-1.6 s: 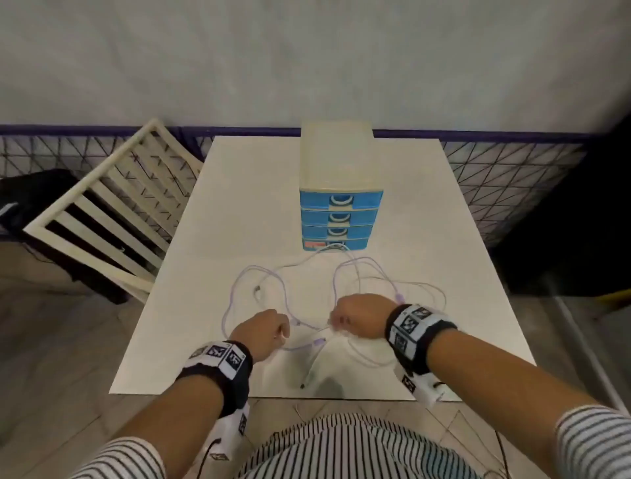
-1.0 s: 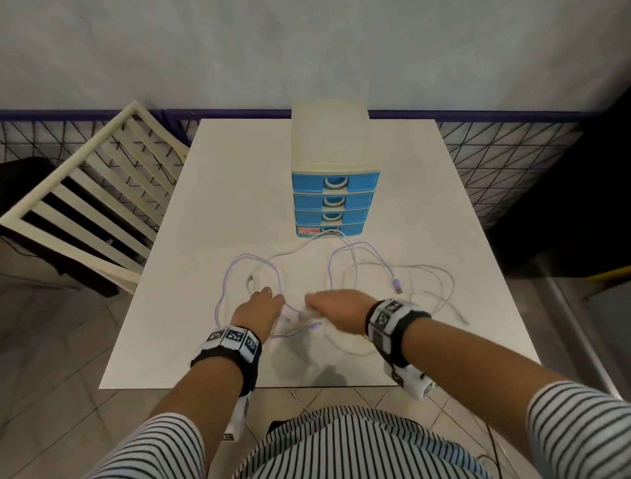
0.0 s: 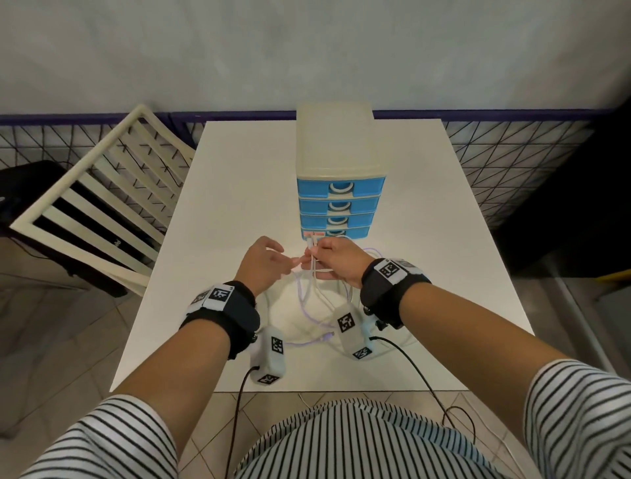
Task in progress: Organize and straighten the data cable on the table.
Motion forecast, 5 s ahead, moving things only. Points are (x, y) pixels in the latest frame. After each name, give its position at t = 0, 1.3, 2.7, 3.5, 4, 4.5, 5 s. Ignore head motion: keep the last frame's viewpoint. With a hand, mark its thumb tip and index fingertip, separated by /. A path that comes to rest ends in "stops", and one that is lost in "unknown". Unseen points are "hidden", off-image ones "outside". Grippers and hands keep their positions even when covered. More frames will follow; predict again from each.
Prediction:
purple and white data cables: (315, 281) (333, 285) (337, 293) (347, 263) (335, 276) (344, 269) (336, 271)
left hand: (298, 259)/(281, 253) (243, 310)/(248, 305) (342, 332)/(350, 335) (340, 246)/(338, 261) (307, 260)/(310, 269) (336, 222)/(345, 229) (330, 218)/(343, 232)
right hand: (311, 247)/(303, 253) (364, 226)/(356, 233) (381, 205)/(373, 213) (399, 198)/(392, 203) (393, 185)/(381, 195) (341, 215)/(334, 223) (329, 217)/(312, 228)

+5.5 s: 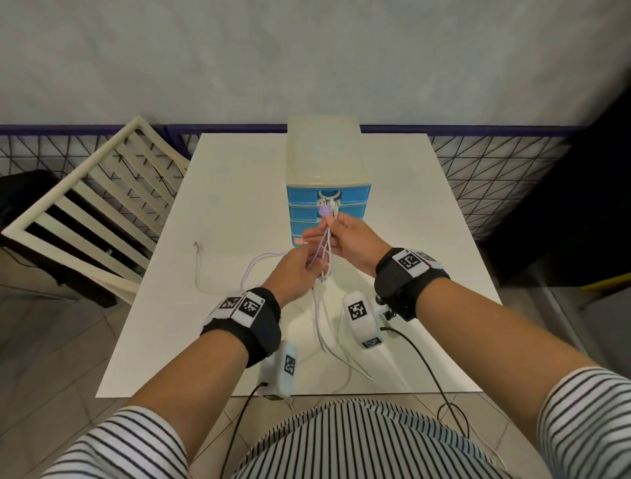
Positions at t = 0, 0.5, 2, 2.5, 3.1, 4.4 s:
purple and white data cables: (319, 267) (317, 274) (318, 260) (309, 257) (319, 255) (299, 265)
left hand: (323, 258)/(330, 262) (302, 267)/(305, 269) (280, 268)/(281, 274) (241, 255)/(252, 263) (302, 323)/(309, 305) (208, 235)/(216, 274)
right hand: (323, 210)/(319, 229) (319, 215)/(325, 234) (379, 170)/(380, 191) (391, 165)/(390, 184) (351, 155)/(346, 169) (408, 183)/(405, 197)

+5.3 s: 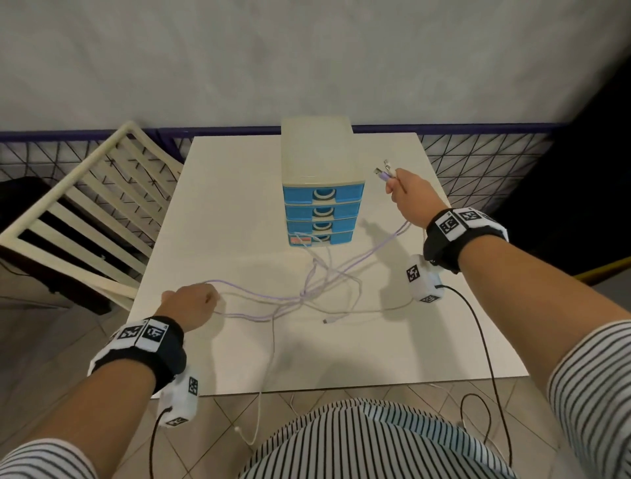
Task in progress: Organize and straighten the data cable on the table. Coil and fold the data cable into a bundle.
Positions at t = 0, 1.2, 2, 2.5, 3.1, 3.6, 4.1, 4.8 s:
purple and white data cables: (308, 289) (306, 229) (309, 263) (309, 241) (308, 237) (314, 249) (316, 250) (324, 244)
left hand: (212, 295)/(216, 304) (203, 299)/(202, 312) (302, 286)/(295, 271) (294, 257)/(290, 259) (287, 234)/(294, 237) (302, 258)/(301, 258) (234, 264)/(239, 262) (312, 242)/(311, 235)
right hand: (392, 177)/(390, 191) (412, 105)/(401, 121) (338, 124)/(333, 141) (325, 198)/(342, 213) (308, 236)/(327, 240) (314, 247)/(331, 255) (359, 222)/(365, 242) (325, 223)/(329, 239)

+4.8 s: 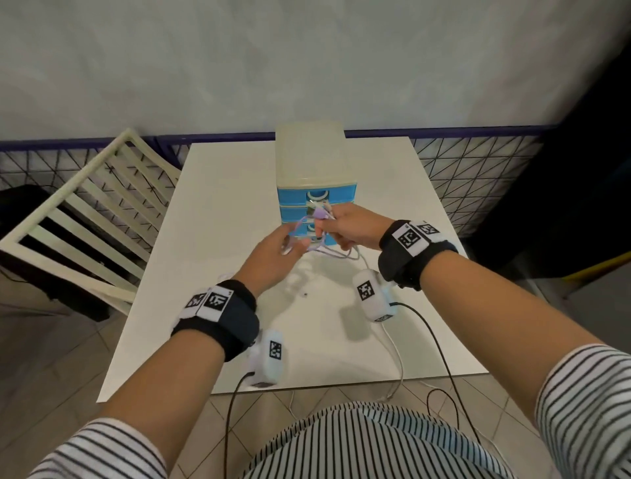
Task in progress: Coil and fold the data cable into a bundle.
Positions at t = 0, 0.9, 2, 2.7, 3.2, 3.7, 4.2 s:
purple and white data cables: (317, 243) (293, 261) (319, 248) (311, 288) (334, 247) (328, 259) (324, 269)
left hand: (305, 240)/(305, 235) (231, 283)/(219, 306) (325, 252)/(316, 265) (237, 306)/(236, 275) (337, 248)/(336, 274) (322, 258)/(323, 255) (321, 263)/(297, 224)
right hand: (317, 223)/(321, 237) (387, 163)/(383, 181) (327, 163)/(328, 182) (364, 154)/(361, 174) (346, 165)/(342, 184) (319, 221)/(312, 247) (304, 245)/(304, 276)

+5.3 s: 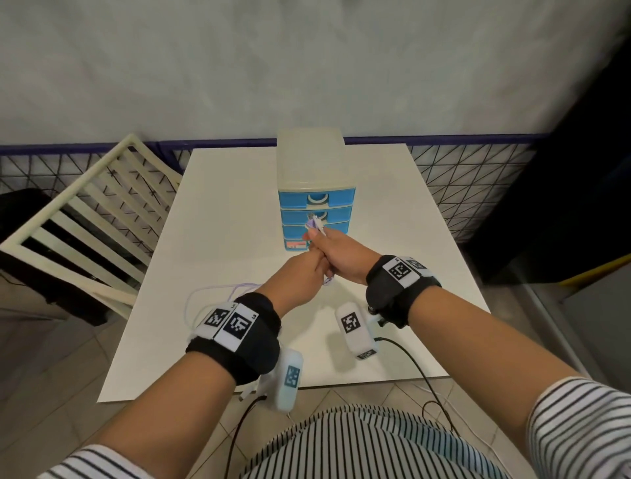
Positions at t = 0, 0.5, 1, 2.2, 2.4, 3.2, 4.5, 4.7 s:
purple and white data cables: (320, 255) (342, 256) (325, 268) (330, 237) (328, 237) (332, 229) (339, 223) (339, 222)
left hand: (326, 255)/(330, 268) (324, 277)/(310, 289) (323, 278)/(296, 240) (294, 260)/(290, 251) (327, 276)/(322, 272) (269, 300)/(273, 294) (307, 243)/(306, 271) (309, 235)/(313, 257)
right hand: (309, 225)/(303, 246) (325, 210)/(324, 229) (303, 252)/(300, 272) (327, 239)/(334, 248) (323, 238)/(329, 245) (343, 228)/(347, 233) (339, 223)/(347, 232) (329, 213)/(336, 233)

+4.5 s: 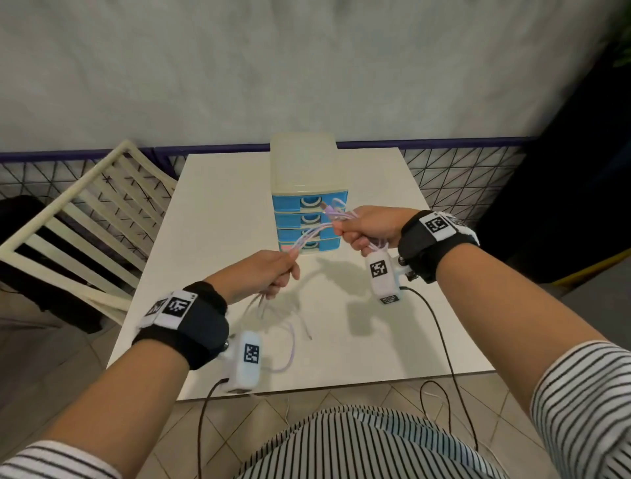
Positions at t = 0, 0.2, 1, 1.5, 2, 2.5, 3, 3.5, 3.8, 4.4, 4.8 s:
purple and white data cables: (330, 225) (331, 224) (339, 235) (332, 251) (326, 266) (330, 241) (323, 252) (336, 231) (328, 248) (314, 230) (311, 249)
left hand: (300, 245)/(298, 273) (301, 237)/(305, 258) (333, 273)/(324, 297) (324, 279)/(311, 284) (328, 280)/(293, 236) (301, 255)/(304, 272) (320, 245)/(323, 247) (302, 257)/(312, 268) (296, 261)/(322, 266) (310, 268)/(318, 251) (294, 261)/(300, 205)
right hand: (331, 225)/(339, 233) (321, 215)/(328, 235) (332, 200)/(330, 219) (307, 231)/(312, 250) (304, 266)/(315, 281) (311, 232)/(325, 245) (297, 230)/(295, 251) (321, 207)/(323, 225) (301, 232)/(301, 250) (293, 236)/(293, 233) (297, 270)/(298, 256)

